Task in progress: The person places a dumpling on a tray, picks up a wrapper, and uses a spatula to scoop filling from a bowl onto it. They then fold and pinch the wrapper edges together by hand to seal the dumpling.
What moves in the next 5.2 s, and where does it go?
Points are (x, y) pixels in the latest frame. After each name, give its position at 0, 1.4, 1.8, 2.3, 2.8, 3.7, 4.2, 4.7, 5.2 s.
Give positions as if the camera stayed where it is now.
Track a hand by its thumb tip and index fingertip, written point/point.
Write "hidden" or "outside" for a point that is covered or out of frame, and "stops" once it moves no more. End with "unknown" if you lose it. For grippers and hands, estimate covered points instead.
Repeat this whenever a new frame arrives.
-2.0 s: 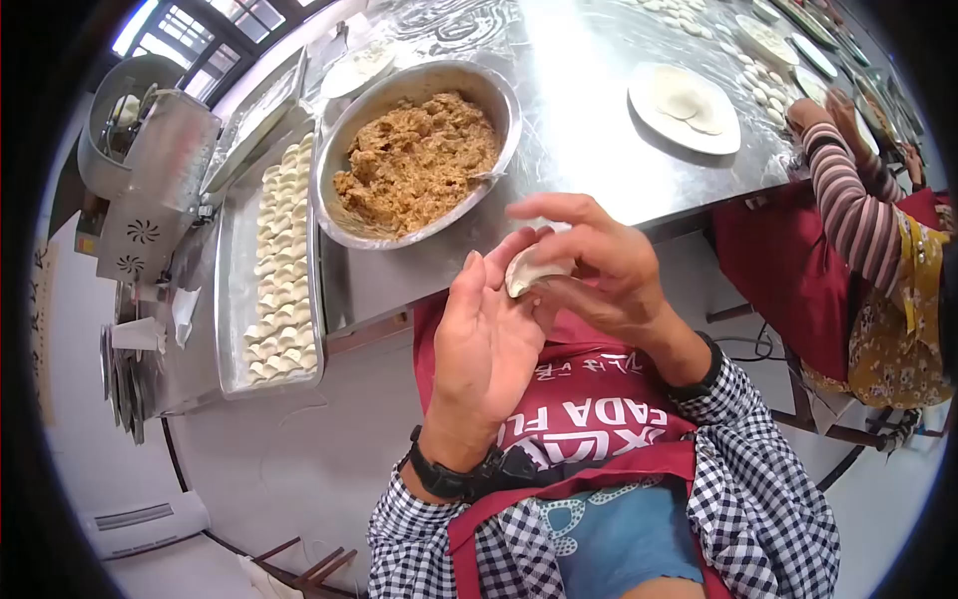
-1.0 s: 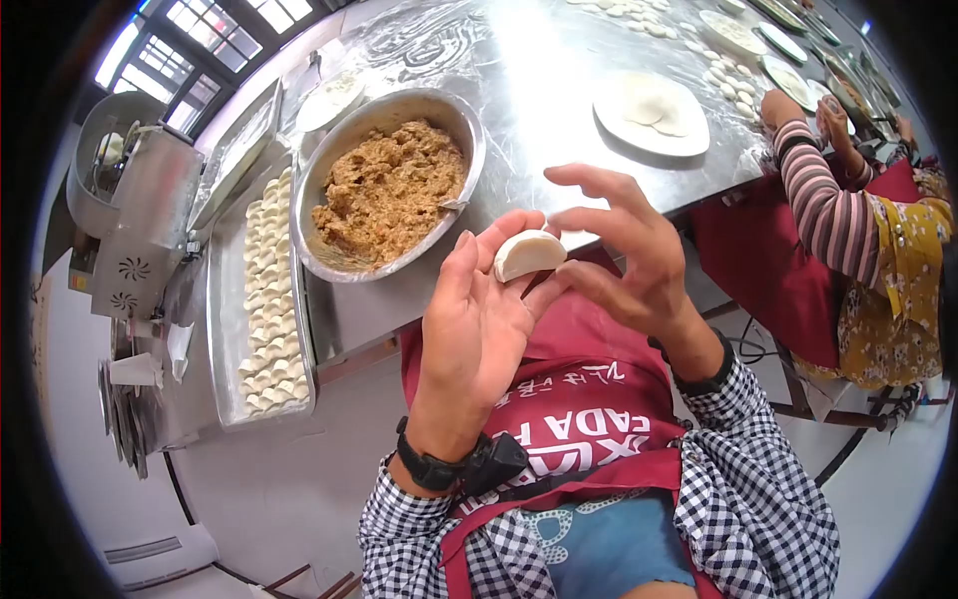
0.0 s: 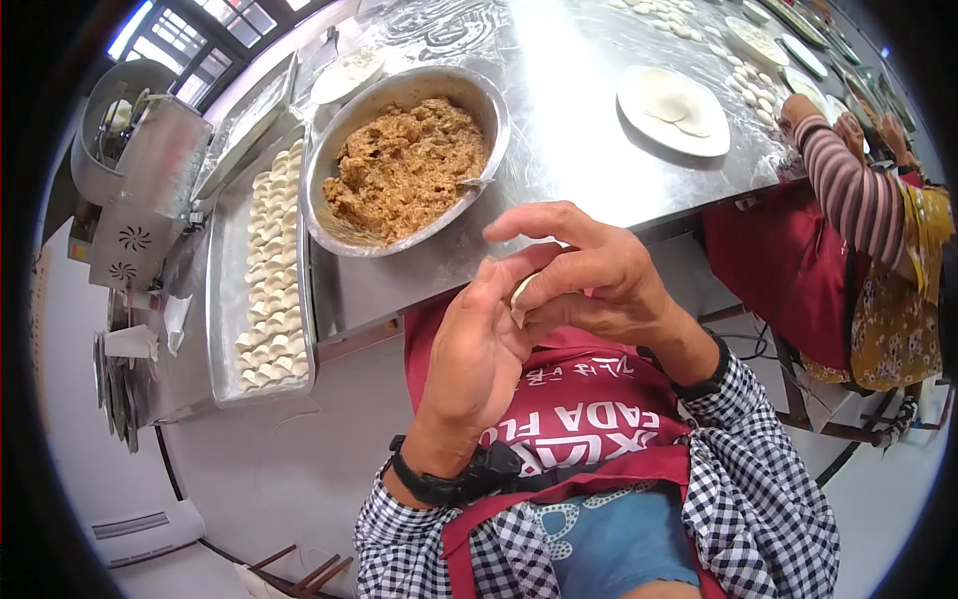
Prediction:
crescent-shaped white dumpling: (522, 297) (542, 295) (541, 286) (509, 296) (493, 298) (347, 310) (193, 358) (188, 336) (218, 319)
right hand: (532, 326)/(524, 302) (530, 309)/(522, 290) (523, 300)/(523, 276) (506, 292)/(515, 271) (489, 290)/(494, 264) (510, 360)/(463, 332) (530, 341)/(517, 315) (538, 318)/(535, 311) (533, 315)/(530, 310)

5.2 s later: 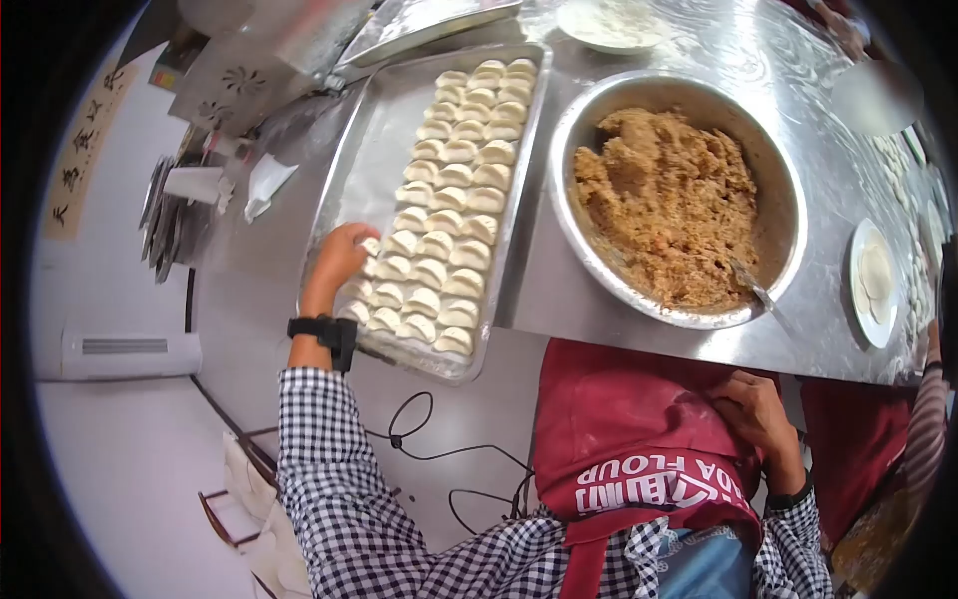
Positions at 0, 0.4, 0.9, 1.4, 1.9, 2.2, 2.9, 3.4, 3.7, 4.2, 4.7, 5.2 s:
crescent-shaped white dumpling: (370, 247) (390, 241) stops
round white dumpling wrapper: hidden (910, 293) (874, 266) (888, 282) (815, 353) (685, 364) (668, 367) (665, 353) (650, 348) (652, 343) (647, 335) hidden
flat metal spatula: (759, 294) (759, 294) (759, 294) (759, 294) (759, 294) (759, 294) (758, 270) (748, 298) (740, 303) (731, 333) (689, 366) (721, 296)
left hand: (358, 249)/(372, 237) (353, 251)/(360, 232) (486, 329)/(498, 305) (711, 371)/(713, 357) (738, 348)/(746, 317) (636, 360)/(644, 337) (640, 368)/(639, 341) (619, 340)/(634, 327) (598, 333)/(617, 320) (599, 321)/(623, 305) (596, 319)/(628, 304) unknown
right hand: (718, 403)/(717, 397) (849, 381)/(844, 378) (874, 261)/(877, 259) (895, 272)/(894, 268) (791, 395)/(802, 363) (793, 341)/(799, 307) (776, 276)/(782, 264) (764, 308)/(771, 297) (760, 309)/(760, 299) (769, 339)/(763, 329) (737, 414)/(730, 397) (754, 304)/(749, 290)

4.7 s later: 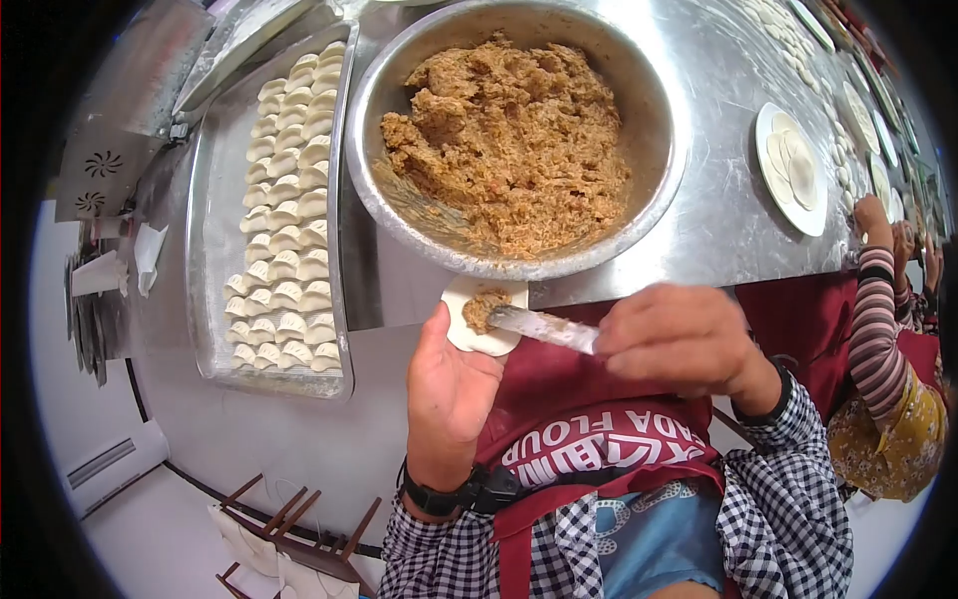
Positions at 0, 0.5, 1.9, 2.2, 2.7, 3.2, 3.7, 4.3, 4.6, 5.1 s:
round white dumpling wrapper: (484, 314) hidden (521, 315) (517, 319) (513, 315) (513, 312) (494, 315) (506, 343) (524, 349) (603, 380)
flat metal spatula: (561, 331) (582, 234) (624, 245) (582, 307) (619, 238) (610, 245) (576, 329) (600, 296) (603, 191) (631, 198)
right hand: (637, 379)/(619, 361) (625, 235)/(613, 218) (701, 231)/(677, 223) (650, 336)/(642, 320) (678, 262)/(671, 242) (682, 237)/(664, 227) (648, 365)/(641, 347) (680, 264)/(661, 257) (667, 226)/(656, 217) (632, 412)/(639, 404)

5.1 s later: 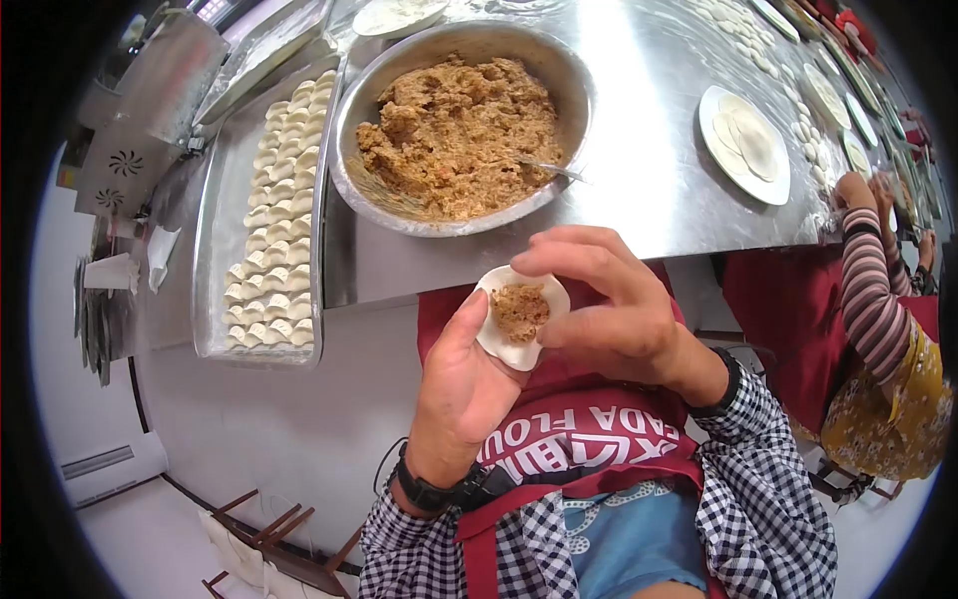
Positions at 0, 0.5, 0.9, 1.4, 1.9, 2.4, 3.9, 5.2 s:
round white dumpling wrapper: (519, 314) (525, 358) (566, 352) (552, 365) (550, 369) (553, 372) (564, 374) (557, 354)
left hand: (466, 291)/(516, 269) (564, 367)/(541, 306) (590, 378)/(560, 305) (580, 372)/(558, 316) (597, 387)/(553, 299) (594, 386)/(558, 307) (601, 385)/(570, 298) (587, 366)/(563, 291)
right hand: (548, 343)/(542, 321) (565, 360)/(570, 341) (599, 363)/(619, 330) (590, 352)/(612, 341) (581, 374)/(599, 350) (579, 360)/(600, 349) (584, 389)/(591, 366) (575, 357)/(585, 345)

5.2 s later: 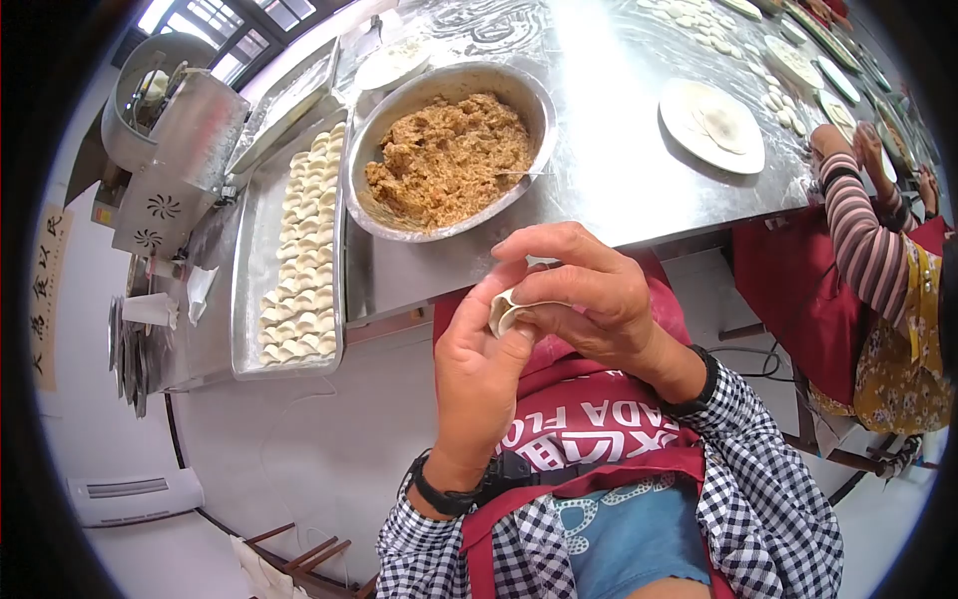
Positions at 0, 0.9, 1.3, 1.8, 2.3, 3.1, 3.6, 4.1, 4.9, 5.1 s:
round white dumpling wrapper: (507, 311) (503, 305) (533, 307) (505, 305) (523, 309) (512, 304) (520, 304) (526, 299) (557, 328) (549, 314)
left hand: (534, 319)/(514, 262) (527, 310)/(513, 256) (536, 315)/(518, 261) (528, 304)/(514, 260) (535, 313)/(501, 258) (535, 313)/(508, 261) (538, 314)/(516, 260) (512, 297)/(536, 260) (495, 299)/(544, 277) (490, 299)/(541, 276)

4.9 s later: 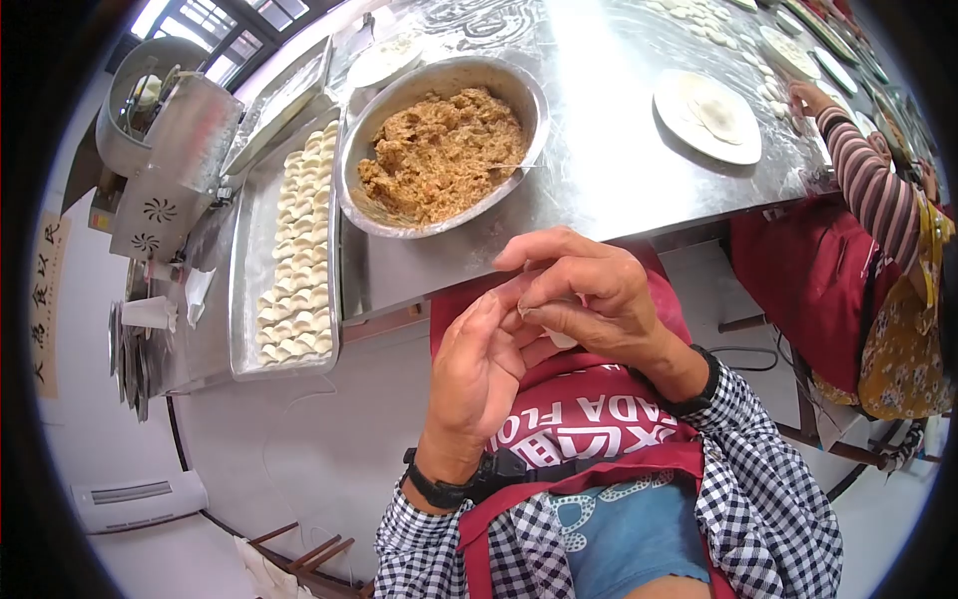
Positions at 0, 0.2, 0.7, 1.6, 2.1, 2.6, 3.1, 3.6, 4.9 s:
round white dumpling wrapper: (551, 325) (542, 311) (546, 304) (514, 309) (525, 296) (513, 312) (521, 295) (518, 298) (504, 305)
left hand: (487, 296)/(538, 272) (481, 296)/(534, 271) (481, 297)/(533, 270) (487, 279)/(531, 253) (491, 279)/(521, 250) (484, 284)/(510, 246) (474, 279)/(502, 242) (472, 273)/(506, 237) (465, 277)/(499, 243)
right hand: (531, 317)/(527, 305) (532, 314)/(528, 301) (522, 314)/(518, 296) (527, 309)/(517, 296) (521, 299)/(515, 280) (517, 311)/(511, 288) (509, 298)/(505, 270) (506, 302)/(511, 271) (497, 301)/(493, 264)

